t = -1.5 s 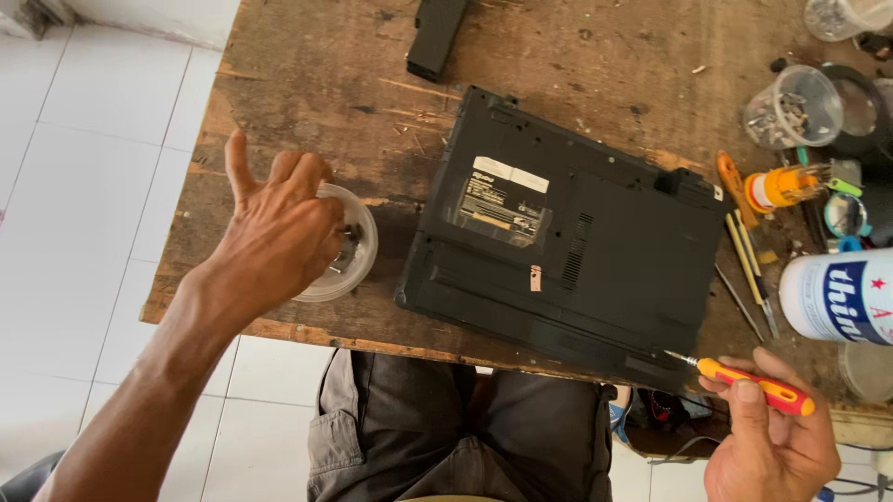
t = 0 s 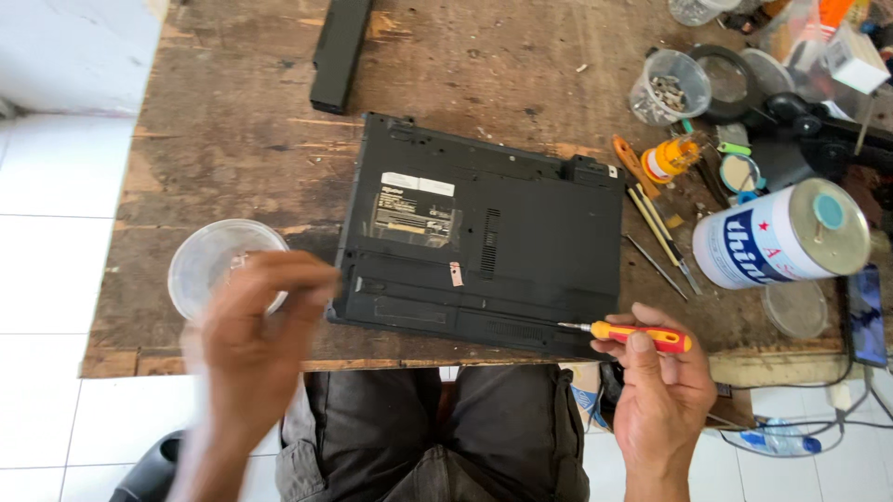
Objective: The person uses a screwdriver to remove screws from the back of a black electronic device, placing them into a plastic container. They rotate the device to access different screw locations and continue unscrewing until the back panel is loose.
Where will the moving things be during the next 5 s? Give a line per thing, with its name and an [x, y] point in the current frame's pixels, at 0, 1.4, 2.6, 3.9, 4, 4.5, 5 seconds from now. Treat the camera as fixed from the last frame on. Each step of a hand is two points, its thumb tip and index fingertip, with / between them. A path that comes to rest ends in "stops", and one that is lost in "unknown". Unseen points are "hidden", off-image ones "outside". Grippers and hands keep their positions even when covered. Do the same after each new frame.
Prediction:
black laptop: [479, 237] [479, 237] [479, 237] [497, 265] [496, 264] [483, 260] [485, 265]
red and yellow screwdriver: [632, 335] [465, 294] [481, 291] [529, 281] [529, 282] [563, 297] [582, 308]
left hand: [332, 289]/[331, 283] [411, 299]/[412, 266] [417, 294]/[422, 265] [404, 373]/[361, 332] [400, 374]/[360, 332] [404, 290]/[360, 242] [503, 303]/[501, 261]
right hand: [637, 336]/[636, 310] [463, 304]/[466, 283] [470, 293]/[479, 274] [537, 283]/[539, 259] [535, 284]/[540, 261] [575, 296]/[575, 271] [596, 322]/[599, 297]

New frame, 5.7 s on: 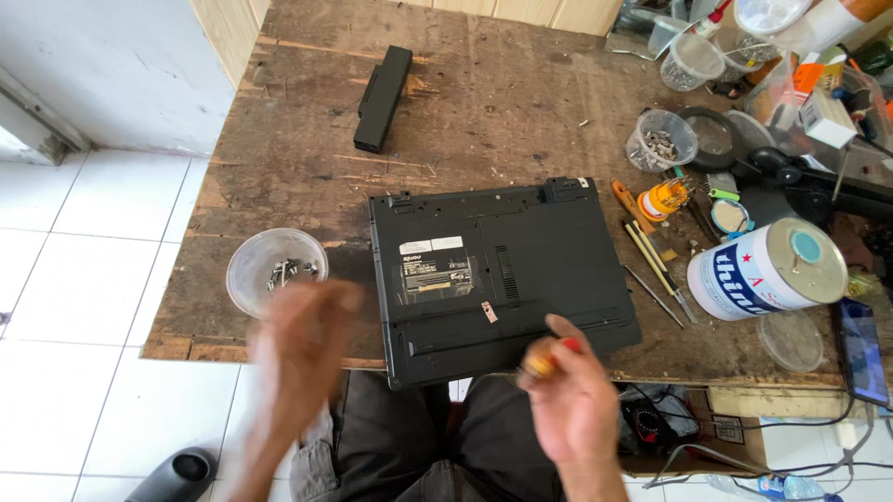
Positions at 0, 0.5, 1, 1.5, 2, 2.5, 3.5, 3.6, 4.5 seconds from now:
black laptop: [500, 279] [500, 279] [500, 279] [492, 286] [515, 314] [552, 157] [538, 165] stops
red and yellow screwdriver: [547, 361] [540, 422] [538, 406] [532, 400] [586, 393] [670, 237] [658, 236] [659, 237] [656, 230]
left hand: [348, 301]/[354, 292] [272, 293]/[270, 302] [440, 232]/[435, 204] [506, 212]/[467, 197] [489, 227]/[446, 249] [470, 134]/[439, 111] [455, 147]/[442, 131] [451, 149]/[442, 147] [455, 147]/[447, 151]
right hand: [554, 351]/[549, 324] [530, 416]/[527, 386] [507, 392]/[502, 385] [504, 378]/[514, 390] [554, 369]/[566, 367] [608, 239]/[640, 199] [605, 234]/[632, 188] [610, 233]/[631, 186] [607, 225]/[624, 181]

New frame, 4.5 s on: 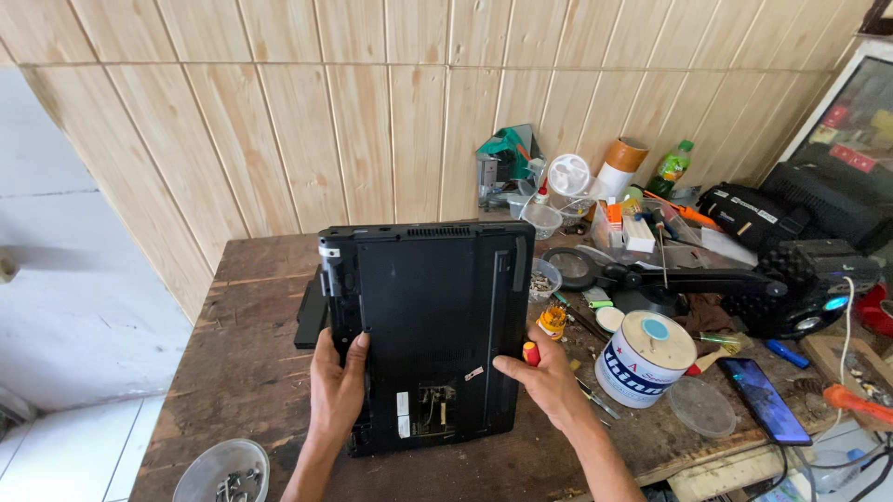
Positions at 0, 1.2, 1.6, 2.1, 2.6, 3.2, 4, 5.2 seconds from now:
black laptop: [426, 335] [424, 341] [420, 351] [433, 365] [441, 367] [439, 374] [449, 464] [433, 462]
red and yellow screwdriver: [530, 353] [520, 349] [520, 351] [532, 373] [542, 381] [541, 383] [531, 402] [271, 430]
left hand: [362, 335]/[361, 338] [348, 357]/[348, 352] [351, 366]/[350, 363] [371, 373]/[372, 371] [367, 379]/[367, 375] [370, 385]/[371, 379] [396, 500]/outside outside
right hand: [494, 360]/[498, 323] [485, 357]/[493, 323] [485, 359]/[491, 330] [498, 379]/[502, 361] [505, 388]/[511, 356] [506, 392]/[510, 358] [503, 426]/[503, 388] [265, 443]/[263, 427]

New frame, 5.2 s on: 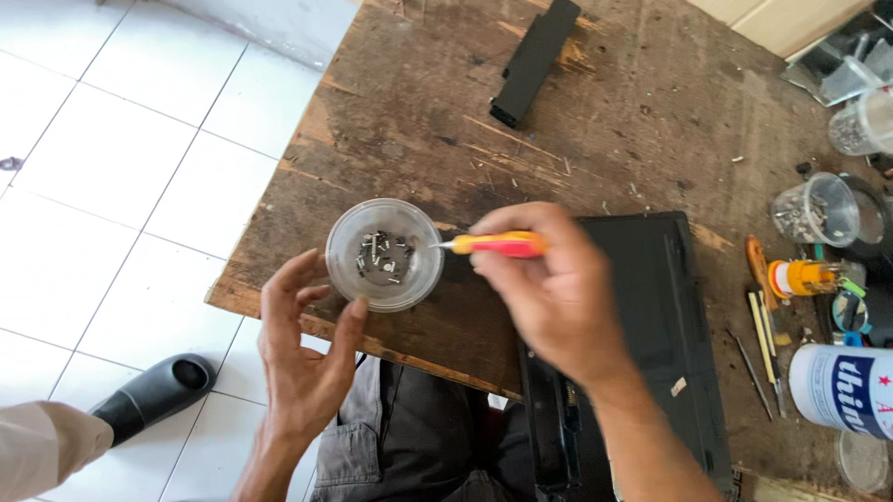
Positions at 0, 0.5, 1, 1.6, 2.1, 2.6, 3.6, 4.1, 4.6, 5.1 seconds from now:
red and yellow screwdriver: [494, 244] [426, 245] [565, 292] [649, 360] [750, 386] [762, 383] [693, 364] [674, 349] [645, 335] [635, 344]
left hand: [361, 302]/[313, 253] [359, 305]/[321, 262] [461, 328]/[488, 302] [537, 346]/[543, 337] [604, 314]/[631, 301] [618, 318]/[634, 311] [611, 336]/[636, 315] [541, 329]/[548, 287] [525, 338]/[520, 312] [524, 337]/[523, 313]
right hand: [479, 256]/[485, 235] [416, 250]/[417, 236] [556, 296]/[569, 276] [647, 367]/[659, 345] [754, 391]/[770, 377] [760, 388]/[779, 377] [687, 366]/[693, 341] [666, 349]/[674, 328] [640, 341]/[639, 321] [630, 349]/[626, 329]

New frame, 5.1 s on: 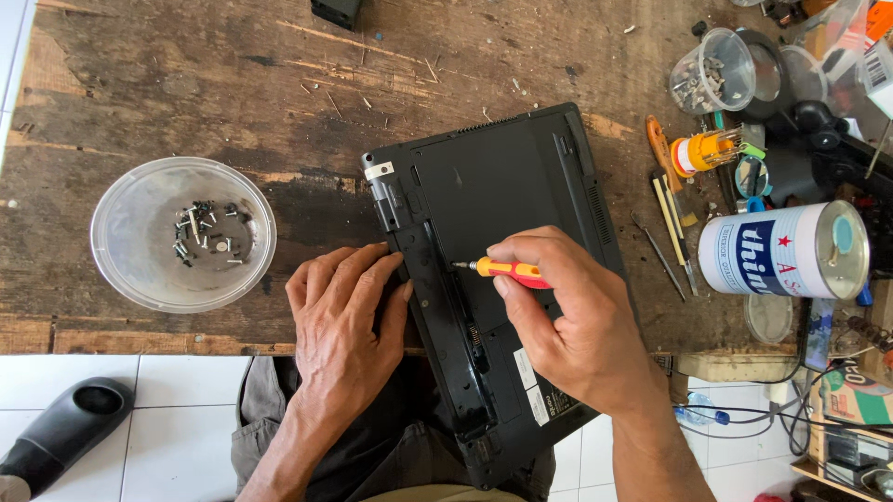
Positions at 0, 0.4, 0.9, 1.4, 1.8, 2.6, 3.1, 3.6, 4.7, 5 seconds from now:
red and yellow screwdriver: [508, 271] [485, 265] [491, 252] [492, 261] [497, 261] [500, 252] [506, 268] [498, 270] [490, 268] [488, 268]
left hand: [406, 284]/[399, 258] [404, 281]/[398, 254] [472, 266]/[483, 246] [486, 267]/[473, 270] [492, 268]/[476, 271] [479, 267]/[486, 263] [477, 272]/[489, 275] [488, 274]/[483, 277] [455, 270]/[460, 279] [439, 269]/[446, 241]
right hand: [504, 277]/[495, 256] [475, 263]/[472, 256] [490, 274]/[492, 223] [490, 270]/[515, 253] [524, 266]/[521, 256] [485, 265]/[538, 275] [466, 274]/[540, 283] [484, 299]/[499, 242] [474, 261]/[506, 271] [483, 286]/[484, 262]

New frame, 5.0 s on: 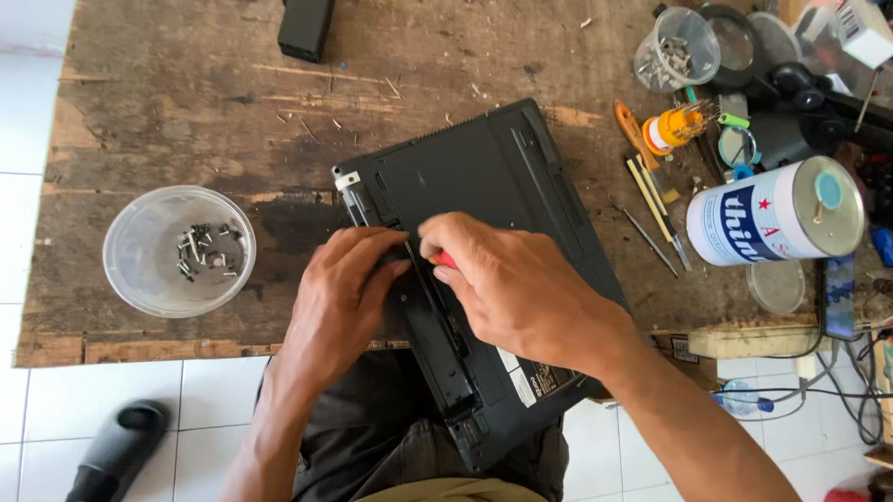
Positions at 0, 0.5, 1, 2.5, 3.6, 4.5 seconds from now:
red and yellow screwdriver: [442, 259] [440, 258] [528, 237] [558, 262] [530, 226] [891, 219]
left hand: [404, 267]/[408, 241] [387, 282]/[384, 255] [386, 298]/[364, 260] [386, 273]/[357, 235] [373, 299]/[346, 248] [286, 278]/[258, 253]
right hand: [441, 277]/[436, 254] [435, 258]/[440, 257] [520, 237]/[535, 192] [538, 253]/[547, 235] [522, 229]/[525, 220] [852, 211]/[876, 209]

